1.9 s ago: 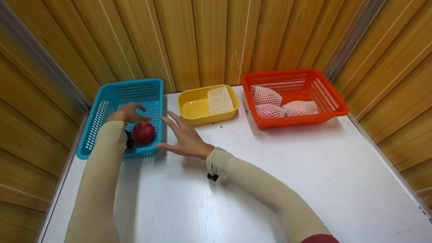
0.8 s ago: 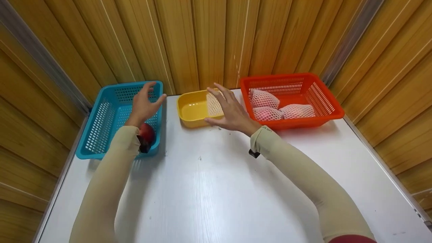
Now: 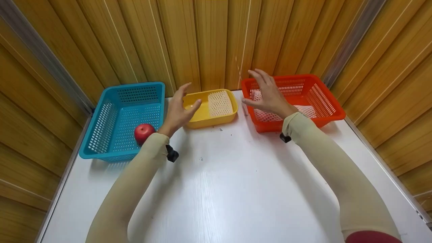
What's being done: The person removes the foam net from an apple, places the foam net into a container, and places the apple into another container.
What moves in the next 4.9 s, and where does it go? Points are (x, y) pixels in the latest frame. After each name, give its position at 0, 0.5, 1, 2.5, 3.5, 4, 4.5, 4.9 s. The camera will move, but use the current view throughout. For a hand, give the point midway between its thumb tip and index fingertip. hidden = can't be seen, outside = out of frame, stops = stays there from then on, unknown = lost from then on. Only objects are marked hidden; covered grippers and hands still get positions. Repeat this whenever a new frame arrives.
red-yellow apple: (302, 111) (302, 111) (302, 111) (302, 111) (286, 112) (289, 110) (291, 108) (293, 105)
white foam net: (305, 111) (305, 111) (305, 111) (305, 111) (280, 112) (283, 110) (286, 109) (287, 106)
left hand: (200, 94) (217, 102) (231, 106) (262, 114) stops
right hand: (248, 89) (266, 92) (278, 99) (290, 115) (291, 115) (293, 113) (294, 110) (295, 104)

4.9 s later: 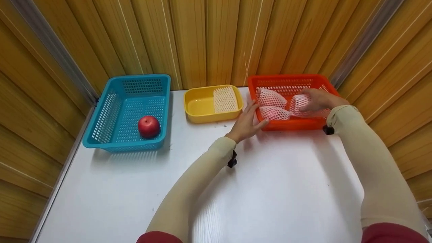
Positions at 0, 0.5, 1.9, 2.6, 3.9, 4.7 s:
red-yellow apple: (302, 105) (304, 102) (302, 100) (299, 101) (278, 102) (260, 106)
white foam net: (300, 105) (302, 102) (300, 100) (297, 101) (276, 102) (258, 106)
left hand: (268, 114) (256, 113) (220, 122) (211, 126) (204, 128) (200, 130)
right hand: (301, 104) (303, 100) (300, 100) (297, 101) (276, 102) (256, 108)

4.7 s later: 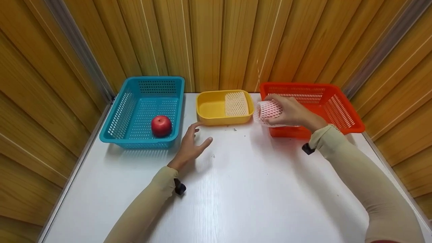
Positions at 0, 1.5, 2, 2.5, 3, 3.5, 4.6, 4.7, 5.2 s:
red-yellow apple: (271, 111) (237, 124) (229, 128) (223, 134) (219, 138) stops
white foam net: (270, 111) (236, 124) (228, 128) (222, 134) stops
left hand: (211, 133) (204, 136) (201, 136) (199, 138) (199, 138) (199, 139) (208, 142) stops
right hand: (267, 114) (235, 126) (227, 131) (222, 135) (219, 139) (218, 139) (223, 137) (224, 137) (227, 137)

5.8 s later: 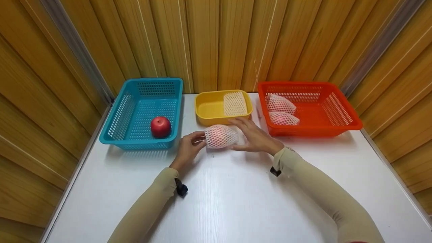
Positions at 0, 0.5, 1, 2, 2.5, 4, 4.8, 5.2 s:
red-yellow apple: (217, 136) (219, 136) (219, 136) (219, 137) (217, 137) (212, 138) (204, 142) (202, 144)
left hand: (211, 139) (216, 138) (220, 137) (220, 139) (220, 139) (216, 140) (209, 145) (206, 147)
right hand: (234, 136) (241, 140) (245, 142) (245, 142) (236, 140) (231, 137) (232, 135) (232, 129)

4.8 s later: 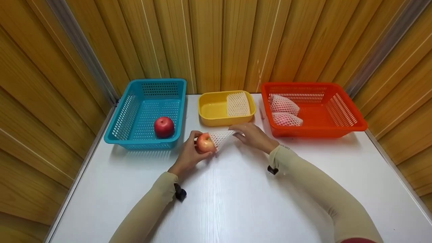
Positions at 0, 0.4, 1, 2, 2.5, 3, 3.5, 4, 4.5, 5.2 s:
white foam net: (221, 138) (223, 133) (223, 124) (218, 116) (217, 103) (215, 96) (213, 99) (210, 103) (210, 106) (210, 108)
right hand: (234, 136) (235, 130) (236, 123) (230, 116) (229, 106) (224, 103) (221, 106) (217, 111) stops

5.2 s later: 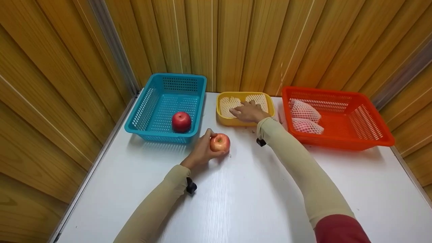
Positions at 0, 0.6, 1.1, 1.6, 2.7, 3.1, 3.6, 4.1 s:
red-yellow apple: (219, 143) (220, 143) (220, 142) (222, 139) (204, 121) (198, 115) (188, 109) (177, 105)
left hand: (225, 146) (225, 146) (227, 144) (230, 141) (214, 125) (208, 119) (197, 113) (186, 108)
right hand: (235, 111) (234, 112) (234, 112) (233, 111) (220, 116) (214, 119) (209, 121) (204, 122)

